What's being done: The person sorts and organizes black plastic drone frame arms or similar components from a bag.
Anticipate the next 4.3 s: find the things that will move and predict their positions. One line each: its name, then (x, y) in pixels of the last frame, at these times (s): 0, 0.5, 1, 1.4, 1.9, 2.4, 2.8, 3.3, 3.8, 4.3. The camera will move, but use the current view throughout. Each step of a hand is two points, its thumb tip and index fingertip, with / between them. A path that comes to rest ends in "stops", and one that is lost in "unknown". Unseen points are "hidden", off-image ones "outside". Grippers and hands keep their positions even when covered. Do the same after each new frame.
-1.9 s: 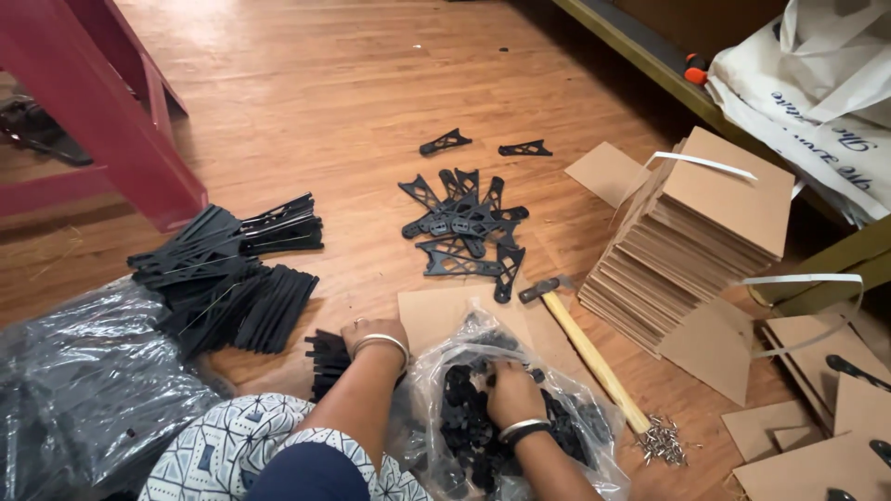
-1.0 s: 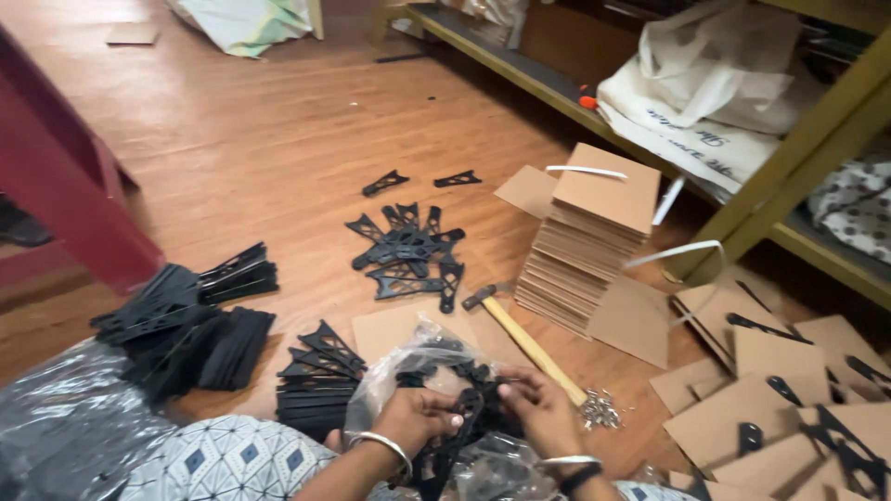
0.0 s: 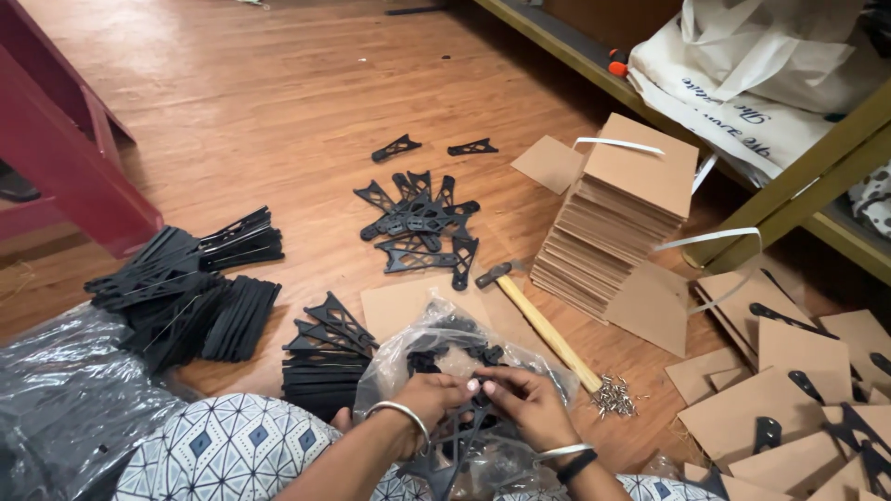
black plastic truss arm: (454, 445) (439, 463) (454, 439) (466, 361) (414, 225) (414, 225) (414, 225) hidden hidden hidden
black plastic truss arm: (340, 321) (340, 321) (340, 321) (340, 321) (316, 305) (343, 312) (428, 367) (456, 391) (452, 391) (449, 389)
small round black plastic cap: (482, 385) (477, 407) (478, 379) (472, 308) hidden hidden hidden hidden hidden hidden
small round black plastic cap: hidden hidden hidden hidden hidden (489, 348) (508, 339) (487, 338) (478, 343) (473, 344)
left hand: (475, 387)/(478, 392) (481, 423)/(473, 414) (469, 388)/(462, 389) (413, 321)/(410, 322) (358, 307)/(361, 307) (369, 298)/(363, 289) (434, 327)/(430, 331) (470, 371)/(466, 360) (466, 359)/(466, 352) (470, 361)/(468, 358)
right hand: (489, 389)/(478, 374) (485, 413)/(479, 402) (482, 395)/(478, 403) (485, 308)/(488, 322) (432, 348)/(428, 337) (484, 362)/(486, 338) (529, 343)/(522, 329) (503, 339)/(499, 325) (491, 345)/(484, 337) (489, 347)/(480, 338)

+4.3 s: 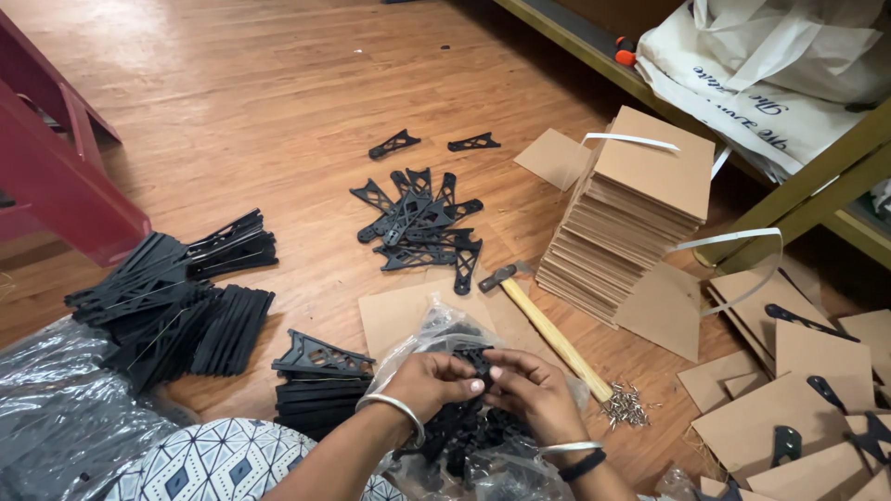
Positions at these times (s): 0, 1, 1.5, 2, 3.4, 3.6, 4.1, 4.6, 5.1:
black plastic truss arm: (457, 417) (465, 417) (459, 426) (453, 429) (479, 430) (480, 423) (410, 280) stops
black plastic truss arm: (322, 359) (322, 359) (322, 359) (322, 359) (322, 359) (322, 359) (295, 364) (313, 351) (409, 353)
left hand: (479, 387)/(476, 383) (476, 382)/(474, 374) (475, 388)/(476, 378) (477, 372)/(474, 376) (476, 377)/(469, 382) (449, 359)/(446, 362) (355, 350)/(355, 351) (364, 359)/(353, 361) (409, 313)/(418, 324)
right hand: (499, 371)/(489, 360) (519, 356)/(512, 356) (495, 367)/(487, 357) (493, 366)/(487, 354) (494, 380)/(487, 389) (478, 371)/(481, 383) (451, 390)/(450, 392) (480, 374)/(476, 360) (536, 389)/(534, 371)

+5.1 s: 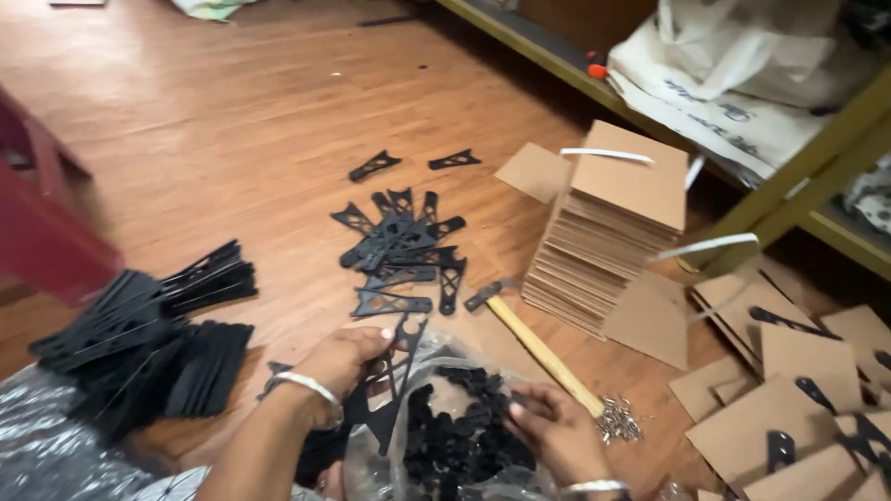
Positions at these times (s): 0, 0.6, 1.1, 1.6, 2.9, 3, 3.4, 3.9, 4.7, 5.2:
black plastic truss arm: (386, 383) (466, 432) (465, 435) (460, 441) (462, 464) (466, 461) (463, 459) (468, 464) (467, 468) (469, 476)
small round black plastic cap: (515, 402) (498, 390) (485, 395) (481, 397) (489, 403) (491, 404) (485, 407) hidden hidden hidden
left hand: (386, 339)/(396, 350) (487, 437)/(482, 391) (491, 437)/(481, 403) (487, 438)/(472, 407) (485, 409)/(482, 413) (483, 410)/(484, 416) (488, 423)/(486, 424) (483, 431)/(471, 428) (487, 448)/(469, 437) (487, 442)/(477, 440)
right hand: (521, 411)/(519, 391) (511, 389)/(507, 373) (493, 391)/(484, 377) (493, 393)/(484, 380) (499, 403)/(499, 394) (500, 407)/(496, 395) (493, 415)/(487, 404) (483, 413)/(487, 419) (476, 421)/(483, 426) (475, 423)/(490, 433)

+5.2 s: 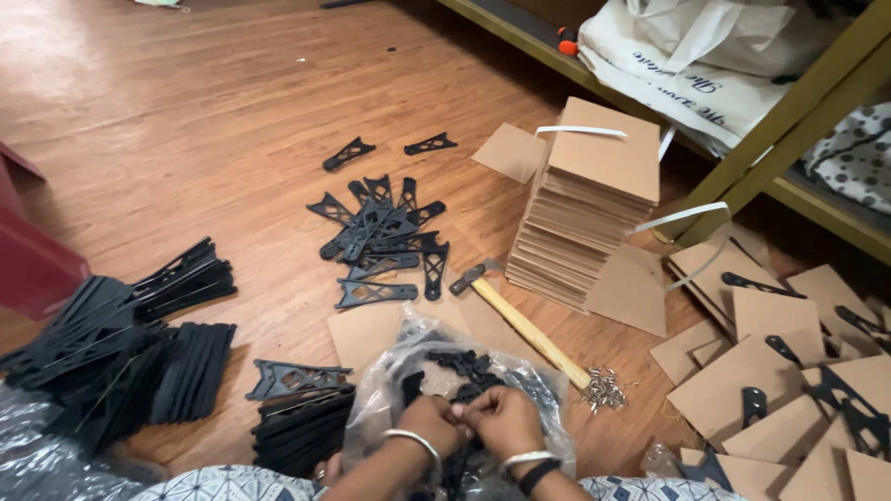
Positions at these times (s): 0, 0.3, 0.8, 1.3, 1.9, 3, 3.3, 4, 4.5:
black plastic truss arm: (457, 459) (450, 445) (455, 436) (449, 440) (449, 459) (445, 467) (446, 462) (461, 467) (461, 459)
small round black plastic cap: hidden (479, 386) (479, 374) (472, 388) hidden hidden (460, 394) (467, 407) (475, 386)
left hand: (473, 425)/(463, 424) (471, 401)/(477, 402) (463, 399)/(469, 391) (463, 401)/(470, 400) (474, 407)/(477, 410) (477, 422)/(467, 420) (465, 409)/(461, 410) (474, 423)/(458, 423) (479, 413)/(457, 389)
right hand: (460, 407)/(476, 416) (488, 369)/(483, 374) (495, 365)/(486, 358) (479, 378)/(474, 376) (484, 402)/(475, 393) (474, 399)/(479, 406) (471, 400)/(470, 399) (463, 429)/(455, 419) (474, 408)/(471, 397)

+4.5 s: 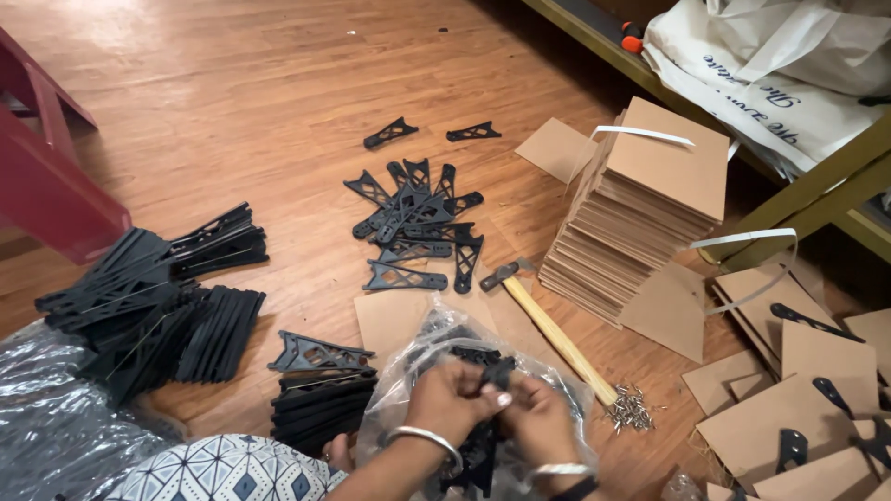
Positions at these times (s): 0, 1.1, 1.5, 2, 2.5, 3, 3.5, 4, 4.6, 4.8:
black plastic truss arm: (476, 443) (471, 430) (469, 447) (492, 451) (472, 441) (495, 436) (502, 436) (485, 446) (472, 441) (471, 440)
small round black plastic cap: (498, 373) (527, 382) (516, 396) (518, 387) (505, 379) (506, 376) (506, 380) (630, 374) (515, 387) (522, 382)
left hand: (502, 400)/(481, 373) (506, 399)/(511, 397) (514, 411)/(501, 402) (514, 409)/(502, 402) (493, 381)/(498, 395) (503, 389)/(488, 395) (497, 391)/(483, 402) (514, 418)/(532, 411) (508, 412)/(514, 400) (505, 398)/(512, 399)
right hand: (494, 394)/(491, 383) (544, 386)/(534, 379) (527, 399)/(520, 392) (526, 378)/(522, 385) (509, 398)/(489, 388) (515, 390)/(505, 381) (520, 393)/(511, 390) (627, 375)/(608, 364) (533, 387)/(521, 373) (544, 378)/(531, 365)

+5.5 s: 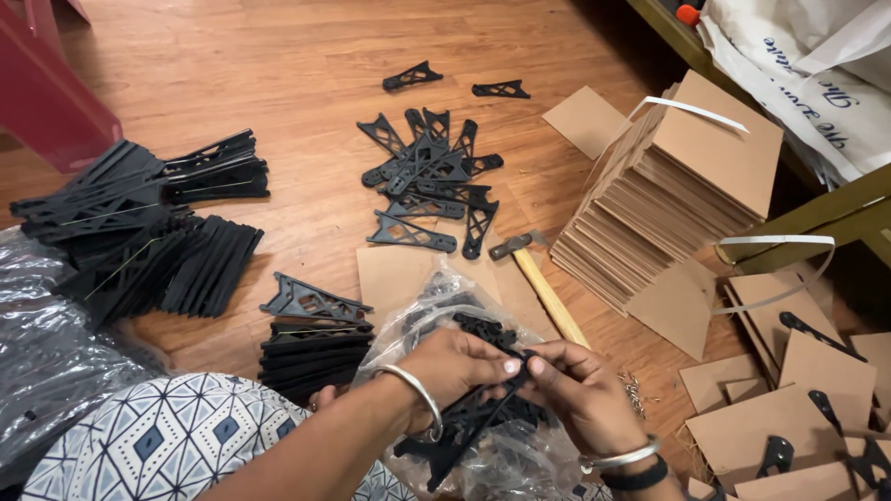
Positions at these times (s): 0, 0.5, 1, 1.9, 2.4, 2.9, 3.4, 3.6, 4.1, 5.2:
black plastic truss arm: (466, 422) (465, 424) (447, 422) (465, 395) (468, 400) (472, 419) (473, 428) (458, 446) (472, 433) (329, 126)
small round black plastic cap: (521, 366) (515, 366) (515, 365) (518, 336) (515, 345) (507, 360) (496, 367) (484, 375) (484, 363) hidden
left hand: (514, 366)/(514, 378) (513, 351)/(509, 369) (509, 374)/(503, 370) (502, 345)/(502, 341) (507, 347)/(508, 339) (507, 359)/(508, 354) (502, 366)/(490, 359) (498, 376)/(481, 369) (492, 332)/(472, 345) (388, 264)/(377, 241)
right hand: (540, 363)/(526, 353) (538, 353)/(519, 344) (530, 363)/(519, 355) (527, 358)/(513, 354) (516, 366)/(509, 356) (501, 382)/(505, 386) (494, 384)/(496, 387) (489, 391)/(493, 396) (480, 401)/(483, 400) (372, 327)/(375, 319)

